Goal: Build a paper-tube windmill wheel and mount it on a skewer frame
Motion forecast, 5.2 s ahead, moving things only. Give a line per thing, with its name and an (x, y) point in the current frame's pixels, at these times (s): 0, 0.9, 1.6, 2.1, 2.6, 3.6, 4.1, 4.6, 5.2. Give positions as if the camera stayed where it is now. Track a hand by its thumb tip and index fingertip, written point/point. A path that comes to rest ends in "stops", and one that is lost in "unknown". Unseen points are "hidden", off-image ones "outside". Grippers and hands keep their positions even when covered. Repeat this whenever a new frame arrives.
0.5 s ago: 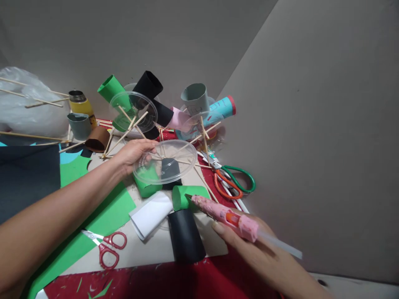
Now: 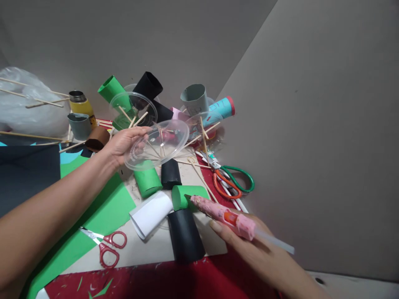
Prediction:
clear round plastic lid: (157, 145) (157, 158) hidden hidden (157, 161) stops
pink hot glue gun: (223, 216) (235, 217) (230, 217) (234, 218) (237, 219) (248, 221) (257, 218) (207, 174) (201, 174)
right hand: (208, 220)/(193, 201) (217, 221)/(202, 202) (213, 221)/(199, 202) unknown

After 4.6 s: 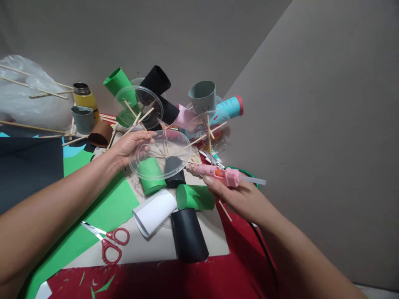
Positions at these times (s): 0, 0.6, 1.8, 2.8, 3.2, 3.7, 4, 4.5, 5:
clear round plastic lid: (160, 155) (160, 155) (160, 155) (160, 156) (157, 151) (153, 141) (155, 142) (159, 144) (158, 145)
pink hot glue gun: (216, 174) (209, 173) (213, 187) hidden hidden (215, 183) (194, 179) (183, 176) (181, 177)
right hand: (202, 177)/(188, 168) (194, 177)/(185, 170) (199, 191)/(185, 179) unknown

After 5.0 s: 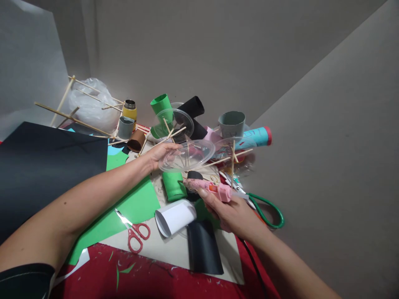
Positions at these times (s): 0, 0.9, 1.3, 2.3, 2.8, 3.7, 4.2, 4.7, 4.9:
pink hot glue gun: (209, 188) (212, 198) (214, 201) hidden (208, 189) (212, 198) (214, 202) (222, 207) (225, 210)
right hand: (198, 187)/(189, 195) (200, 199)/(186, 192) (202, 205)/(194, 208) unknown

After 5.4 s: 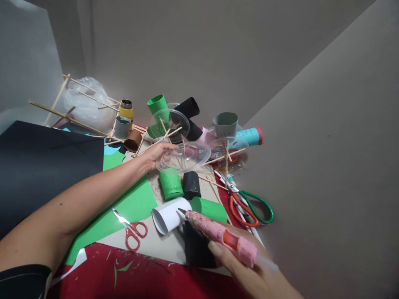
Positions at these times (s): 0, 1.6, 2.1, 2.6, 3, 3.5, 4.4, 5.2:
right hand: (207, 241)/(195, 238) (209, 235)/(200, 233) (210, 234)/(206, 232) (207, 237)/(198, 236) (210, 233)/(202, 237) unknown

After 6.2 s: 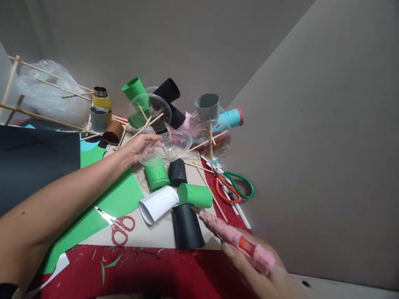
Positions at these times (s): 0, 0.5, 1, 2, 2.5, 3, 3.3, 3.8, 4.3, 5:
clear round plastic lid: (165, 148) (165, 147) (165, 148) (165, 148) (165, 148) (165, 149) (173, 157) (184, 172) (189, 190) (184, 189)
pink hot glue gun: (237, 238) (233, 236) (238, 247) (241, 249) (230, 236) (278, 276) (256, 256) (237, 239) (230, 247) (230, 247)
left hand: (158, 140)/(161, 138) (158, 140)/(161, 138) (158, 140)/(161, 138) (158, 140)/(161, 138) (158, 140)/(161, 138) (159, 138)/(163, 135) (169, 136)/(175, 131) (178, 149)/(181, 142) (183, 168)/(178, 156) (175, 167)/(177, 161)
right hand: (219, 240)/(203, 218) (216, 238)/(201, 216) (219, 249)/(202, 224) (221, 250)/(203, 224) (213, 236)/(198, 216) (255, 269)/(235, 239) (244, 252)/(246, 260) (232, 245)/(235, 237) (283, 224)/(262, 211) (207, 176)/(198, 169)

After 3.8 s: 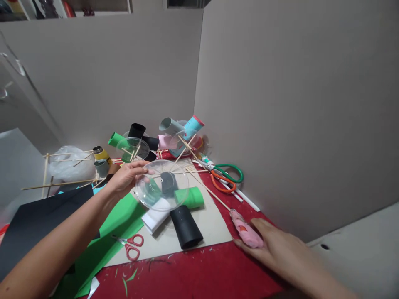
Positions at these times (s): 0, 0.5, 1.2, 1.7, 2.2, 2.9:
clear round plastic lid: (161, 185) (170, 197) stops
pink hot glue gun: (246, 230) (243, 240) stops
left hand: (149, 172)/(152, 165) (158, 183)/(156, 175) (157, 184)/(158, 179) (154, 184)/(160, 180) (152, 181)/(160, 178) (164, 204)/(170, 195)
right hand: (241, 237)/(245, 229) (233, 196)/(228, 193) (186, 181)/(180, 178) (185, 180)/(179, 178) stops

